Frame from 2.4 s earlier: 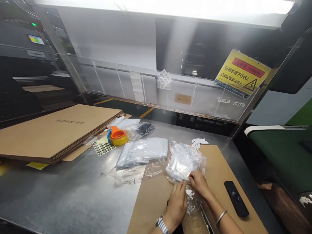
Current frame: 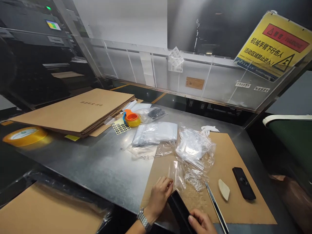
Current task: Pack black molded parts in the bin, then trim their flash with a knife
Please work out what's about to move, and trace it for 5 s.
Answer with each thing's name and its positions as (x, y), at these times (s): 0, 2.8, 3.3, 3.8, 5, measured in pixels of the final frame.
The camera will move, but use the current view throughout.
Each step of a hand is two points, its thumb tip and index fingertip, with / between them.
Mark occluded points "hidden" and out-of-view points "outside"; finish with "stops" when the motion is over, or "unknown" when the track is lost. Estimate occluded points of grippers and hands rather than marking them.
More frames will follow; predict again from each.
black molded plastic shell: outside outside outside (214, 183) (186, 231)
beige wedge sponge: (224, 189) (224, 189) (224, 189) hidden (200, 222)

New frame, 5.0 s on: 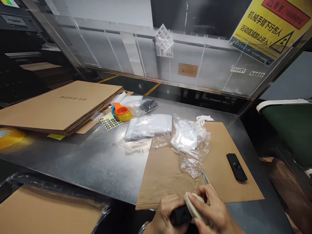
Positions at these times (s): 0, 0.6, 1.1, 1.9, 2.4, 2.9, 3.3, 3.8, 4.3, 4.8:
black molded plastic shell: (181, 215) (182, 206) (179, 195) (183, 218) (180, 199) (171, 197) (183, 201) (183, 212) (185, 215) (181, 212)
beige wedge sponge: (195, 207) (195, 199) (202, 205) (196, 193) (179, 216) (206, 185) (218, 171) stops
left hand: (192, 220)/(191, 218) (190, 208)/(190, 181) (172, 172)/(182, 170) (180, 183)/(197, 217) (180, 174)/(186, 173) (171, 172)/(181, 172) (187, 190)/(184, 176) (192, 205)/(192, 194) (193, 212)/(190, 205) (178, 180)/(192, 203)
right hand: (193, 224)/(185, 200) (197, 211)/(193, 188) (203, 212)/(200, 195) (202, 205)/(188, 192) (183, 223)/(174, 212) unknown

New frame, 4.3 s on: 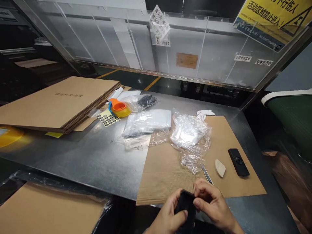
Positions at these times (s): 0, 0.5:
black molded plastic shell: (185, 211) (180, 208)
left hand: (192, 213)/(189, 205) (177, 178)/(192, 202)
right hand: (195, 203)/(194, 200) (194, 181)/(193, 185)

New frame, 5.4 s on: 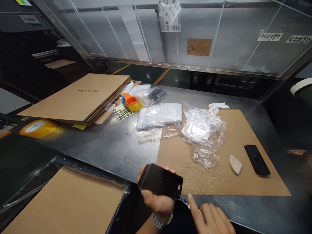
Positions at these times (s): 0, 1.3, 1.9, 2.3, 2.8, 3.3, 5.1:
black molded plastic shell: (160, 181) (174, 180) (175, 181) (175, 181) (180, 180) hidden (196, 198)
utility knife: hidden (197, 201) (197, 203) (198, 202) (202, 204) (199, 204) (209, 198)
left hand: (143, 188)/(147, 166) (158, 168)/(166, 155) (159, 169)/(167, 155) (160, 169)/(167, 156) (170, 160)/(177, 153) unknown

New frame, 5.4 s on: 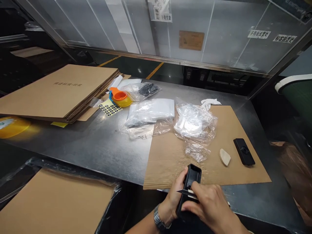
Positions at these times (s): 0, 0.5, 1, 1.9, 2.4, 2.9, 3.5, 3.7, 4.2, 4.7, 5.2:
black molded plastic shell: (189, 192) (194, 203) (194, 205) (192, 177) (195, 190) stops
utility knife: (191, 194) (205, 170) (208, 174) (218, 198) (205, 182) (200, 184) (200, 184) (200, 184) (204, 178) (200, 182) (200, 182)
left hand: (188, 167)/(192, 177) (191, 173)/(204, 199) (192, 174)/(205, 213) (187, 167)/(189, 164) (191, 182)/(192, 170) (191, 182)/(189, 175) (191, 182)/(189, 176) (191, 183)/(189, 175) (192, 183)/(190, 174) (193, 185)/(189, 178) (193, 186)/(191, 179)
right hand: (181, 207)/(193, 198) (198, 176)/(197, 170) (198, 177)/(201, 181) (210, 203)/(205, 186) (207, 189)/(202, 178) (203, 190)/(199, 184) (203, 190)/(199, 184) (204, 191)/(200, 183) (209, 185)/(202, 179) (205, 187)/(198, 180) (205, 188)/(199, 180)

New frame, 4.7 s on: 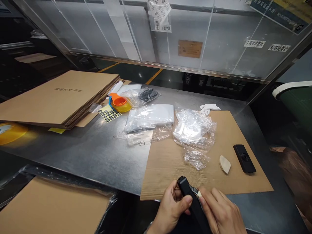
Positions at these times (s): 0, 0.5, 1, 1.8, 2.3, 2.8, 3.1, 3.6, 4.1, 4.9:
black molded plastic shell: (194, 203) (194, 203) (192, 204) (192, 204) (192, 206) (192, 206) (191, 210) (192, 211) (191, 212) (190, 209)
utility knife: (199, 194) (199, 194) (200, 192) (200, 198) (200, 193) (208, 187) (201, 180) (207, 186) (212, 192) (216, 183)
left hand: (191, 197)/(188, 188) (192, 198)/(189, 189) (190, 195)/(189, 187) (190, 196)/(188, 187) (191, 198)/(191, 186) (191, 199)/(192, 187) (191, 210)/(194, 192) (191, 209)/(196, 195) (192, 211)/(195, 198) (191, 201)/(188, 184)
right hand: (203, 200)/(197, 191) (204, 201)/(198, 191) (204, 198)/(197, 193) (205, 203)/(198, 196) (204, 197)/(199, 193) (197, 192)/(196, 193) (191, 183)/(194, 192) (194, 195)/(190, 182) (197, 195)/(195, 200) (205, 181)/(207, 196)

